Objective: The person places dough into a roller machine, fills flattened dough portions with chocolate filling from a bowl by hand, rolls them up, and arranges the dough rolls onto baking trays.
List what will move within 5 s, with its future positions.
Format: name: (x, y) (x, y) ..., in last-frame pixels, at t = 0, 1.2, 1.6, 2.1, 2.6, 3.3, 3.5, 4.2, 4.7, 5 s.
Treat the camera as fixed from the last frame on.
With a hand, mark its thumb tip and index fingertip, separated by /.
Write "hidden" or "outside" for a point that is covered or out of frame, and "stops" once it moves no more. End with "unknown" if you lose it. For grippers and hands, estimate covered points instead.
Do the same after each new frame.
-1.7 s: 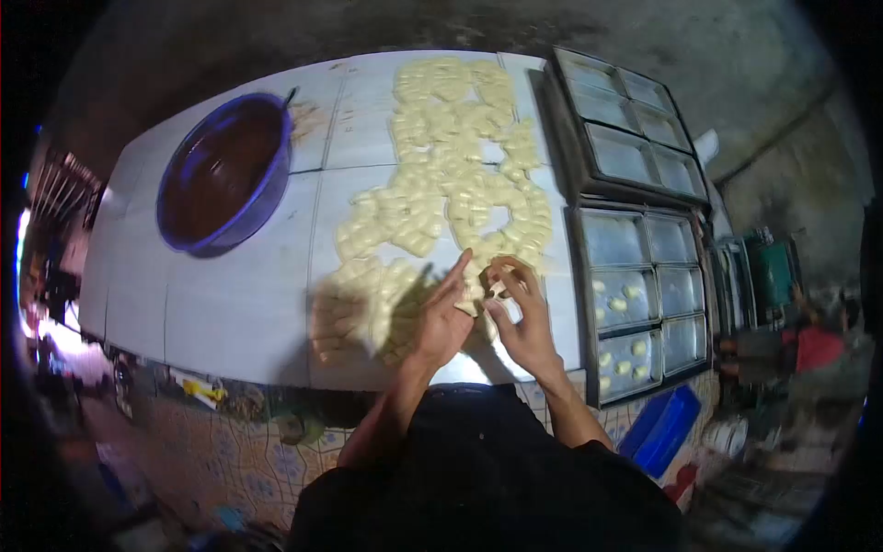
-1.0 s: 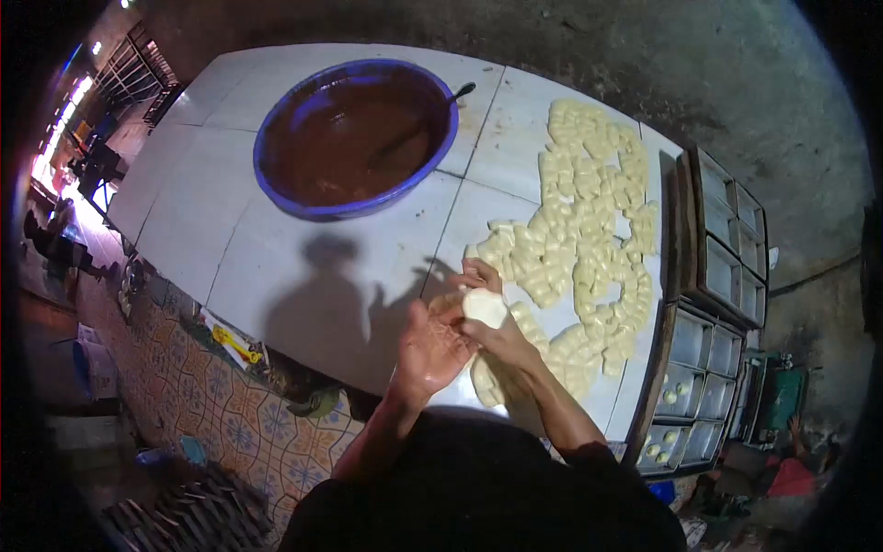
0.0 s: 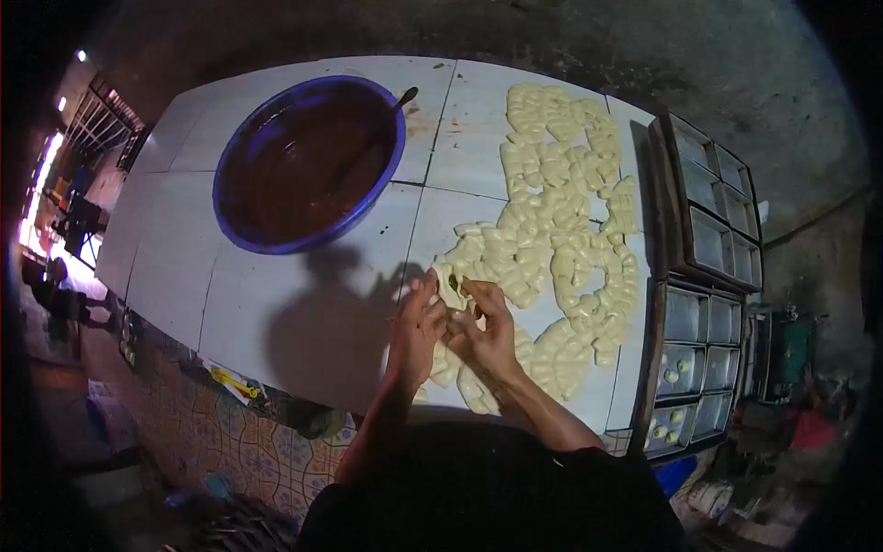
pale dough piece: (451, 286) (697, 395) (690, 382) hidden hidden (686, 382) stops
pale dough piece: hidden hidden hidden hidden hidden (693, 390) (631, 390) (463, 366) (339, 202) (369, 210)
left hand: (418, 282)/(435, 272) (686, 403)/(697, 392) (698, 369)/(700, 366) (641, 366)/(646, 361) (596, 370)/(593, 364) (619, 364)/(625, 343) (620, 373)/(627, 359) (449, 350)/(451, 342) (350, 157)/(359, 183) (357, 165)/(385, 203)
right hand: (461, 310)/(458, 290) (693, 404)/(696, 386) (695, 387)/(694, 379) (691, 367)/(691, 357) (687, 389)/(690, 377) (673, 400)/(691, 382) (634, 412)/(662, 381) (446, 365)/(437, 327) (454, 303)/(452, 253) (454, 271)/(447, 251)

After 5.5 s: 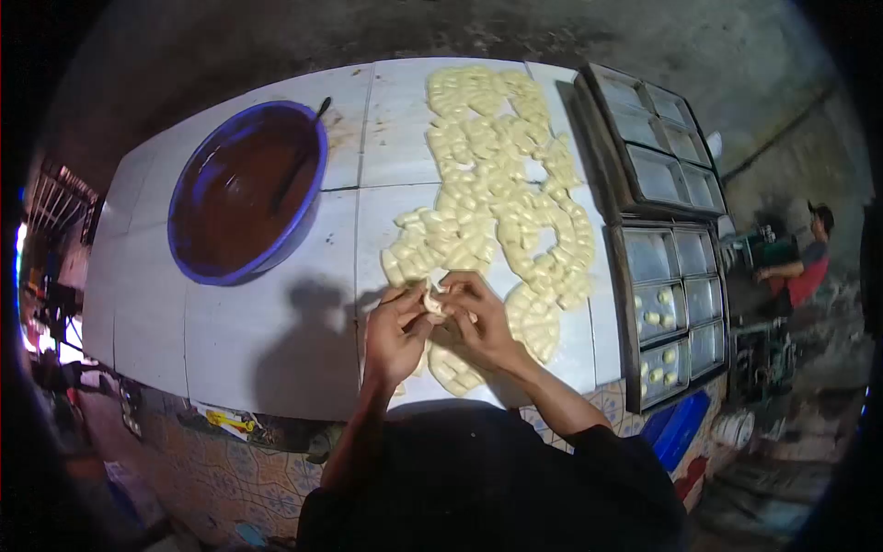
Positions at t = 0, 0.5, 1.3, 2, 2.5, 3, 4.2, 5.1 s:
pale dough piece: (435, 299) (550, 325) (629, 248) stops
pale dough piece: hidden hidden hidden (604, 286) (731, 323) (544, 342) hidden (542, 334)
left hand: (431, 314)/(429, 286) (551, 325)/(538, 321) (584, 274)/(575, 255) (582, 299)/(590, 269) (620, 301)/(617, 282) (529, 332)/(496, 285) (301, 184)/(296, 211) (522, 321)/(516, 322)
right hand: (449, 305)/(441, 293) (562, 329)/(559, 317) (634, 254)/(627, 238) (588, 291)/(594, 283) (711, 322)/(721, 312) (531, 337)/(531, 319) (418, 279)/(429, 239) (536, 332)/(530, 318)

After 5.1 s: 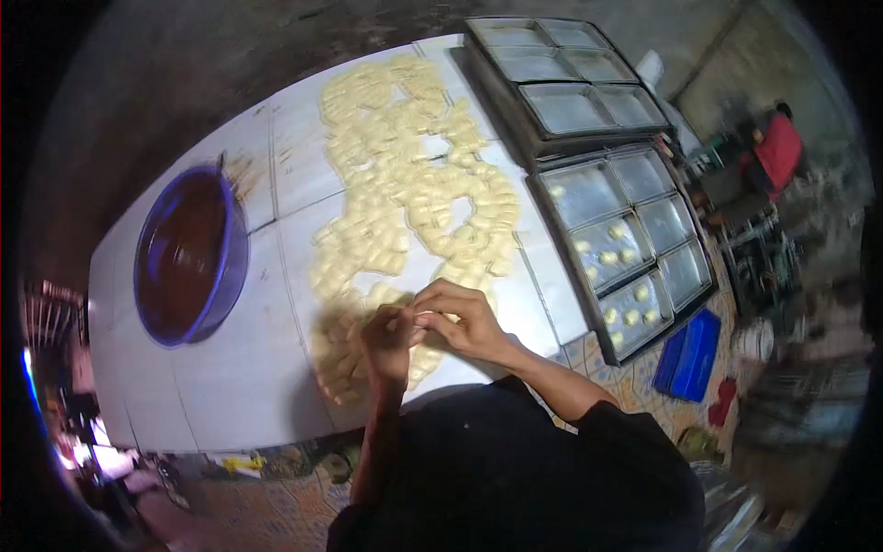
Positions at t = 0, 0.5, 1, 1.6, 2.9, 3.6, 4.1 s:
pale dough piece: (418, 319) (564, 255) (574, 200) (563, 216) stops
pale dough piece: hidden hidden hidden hidden (403, 307) (207, 251) (233, 281)
left hand: (413, 307)/(414, 309) (535, 272)/(509, 246) (449, 288)/(444, 282) (442, 298)/(441, 293) (401, 316)/(383, 284) (181, 250)/(210, 245) (199, 266)/(235, 264)
right hand: (424, 316)/(414, 303) (569, 266)/(553, 238) (577, 204)/(570, 196) (569, 224)/(565, 210) (398, 316)/(390, 298) (299, 300)/(301, 253) (308, 284)/(306, 265)

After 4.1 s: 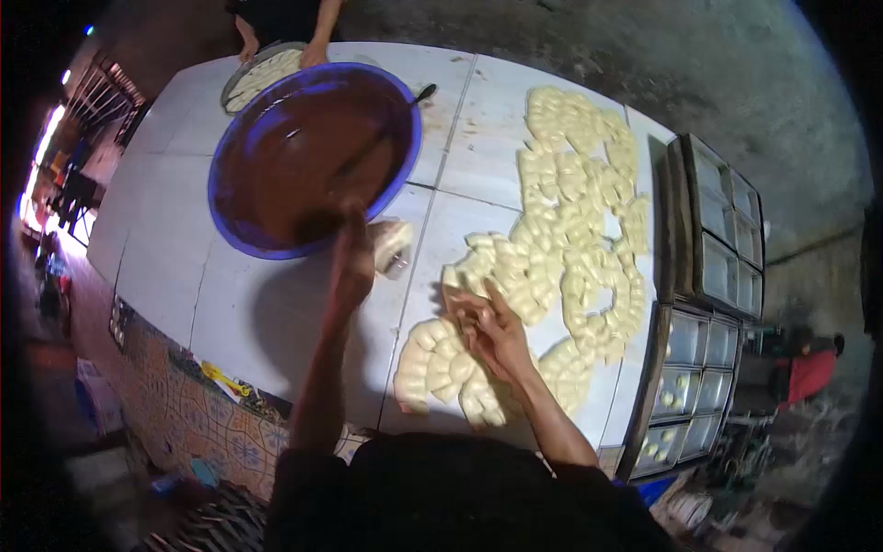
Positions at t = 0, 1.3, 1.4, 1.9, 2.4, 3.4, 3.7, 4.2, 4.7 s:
pale dough piece: (392, 247) (691, 371) (691, 342) (685, 343) stops
pale dough piece: hidden hidden hidden hidden (628, 371) (637, 396) (640, 406) (532, 398) (469, 280)
left hand: (365, 206)/(398, 225) (653, 392)/(657, 375) (649, 381)/(649, 369) (591, 367)/(594, 359) (610, 364)/(620, 353) (618, 370)/(619, 356) (654, 421)/(674, 389) (538, 412)/(531, 397) (369, 274)/(437, 256)
right hand: (484, 310)/(480, 281) (687, 379)/(692, 356) (685, 354)/(689, 336) (694, 348)/(697, 334) (628, 375)/(635, 367) (702, 408)/(706, 401) (650, 412)/(649, 389) (551, 399)/(538, 388) (491, 343)/(474, 294)

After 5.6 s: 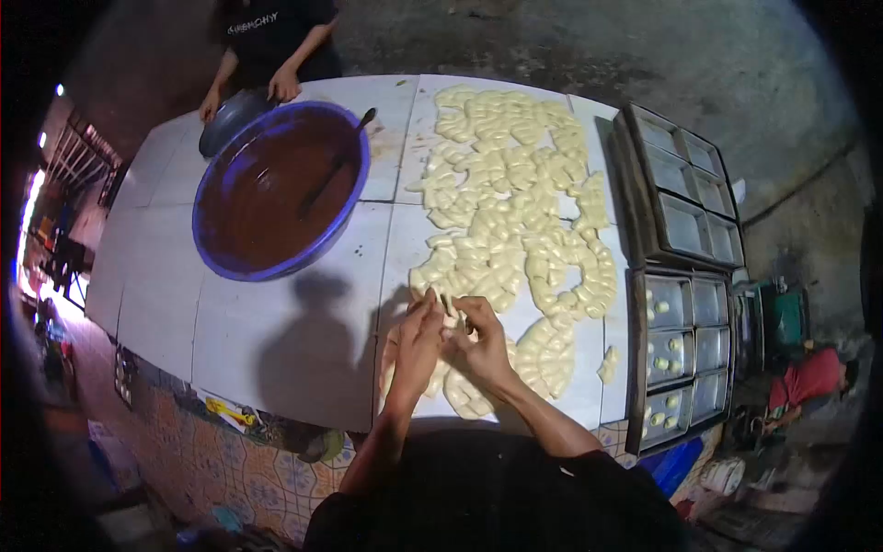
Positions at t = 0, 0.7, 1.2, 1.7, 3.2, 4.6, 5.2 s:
pale dough piece: (448, 309) (599, 367) (676, 291) stops
pale dough piece: (607, 363) (607, 363) (607, 363) (610, 354) (440, 348) (503, 333) (646, 383)
left hand: (435, 307)/(434, 294) (600, 371)/(601, 364) (615, 341)/(608, 334) (595, 357)/(592, 352) (416, 349)/(416, 332) (496, 342)/(497, 331) (646, 390)/(661, 372)
right hand: (454, 326)/(451, 310) (600, 363)/(604, 335) (676, 301)/(675, 291) (610, 376)/(611, 359) (412, 361)/(402, 339) (521, 332)/(521, 326) (653, 375)/(634, 365)

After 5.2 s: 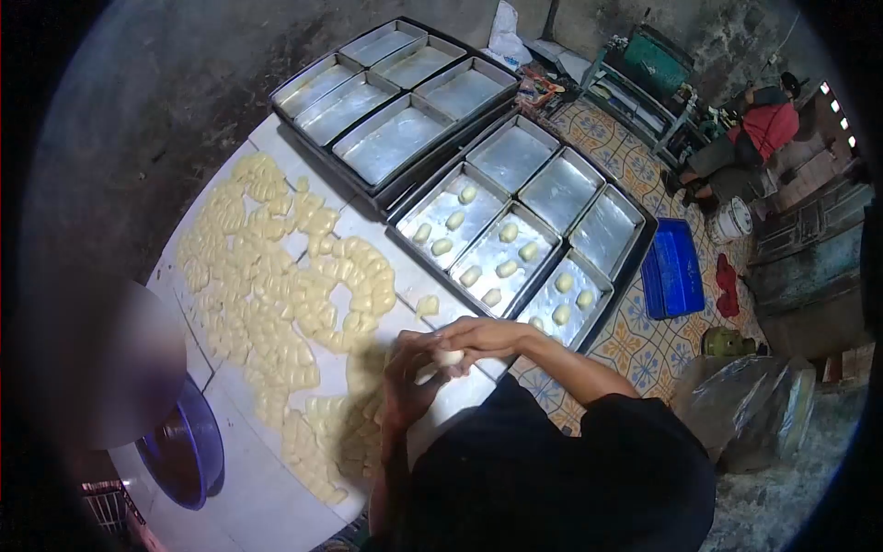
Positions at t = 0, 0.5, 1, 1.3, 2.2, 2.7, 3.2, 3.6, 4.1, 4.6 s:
pale dough piece: (448, 356) (481, 204) hidden hidden (488, 206) stops
pale dough piece: (428, 305) (428, 305) (408, 318) (396, 326) (360, 396) (207, 441) (262, 439) (307, 434) (392, 383) (497, 162)
left hand: (448, 368)/(441, 342) (394, 317)/(395, 308) (431, 313)/(424, 292) (392, 326)/(387, 313) (362, 408)/(353, 401) (170, 415)/(192, 424) (215, 454)/(242, 430) (302, 451)/(290, 432) (389, 391)/(373, 378) (409, 327)/(395, 314)
right hand: (441, 348)/(420, 349) (492, 207)/(477, 201) (476, 194)/(462, 193) (476, 201)/(460, 187) (339, 432)/(308, 400) (259, 453)/(253, 408) (263, 435)/(261, 438) (300, 446)/(288, 439) (395, 376)/(382, 345) (497, 167)/(490, 159)

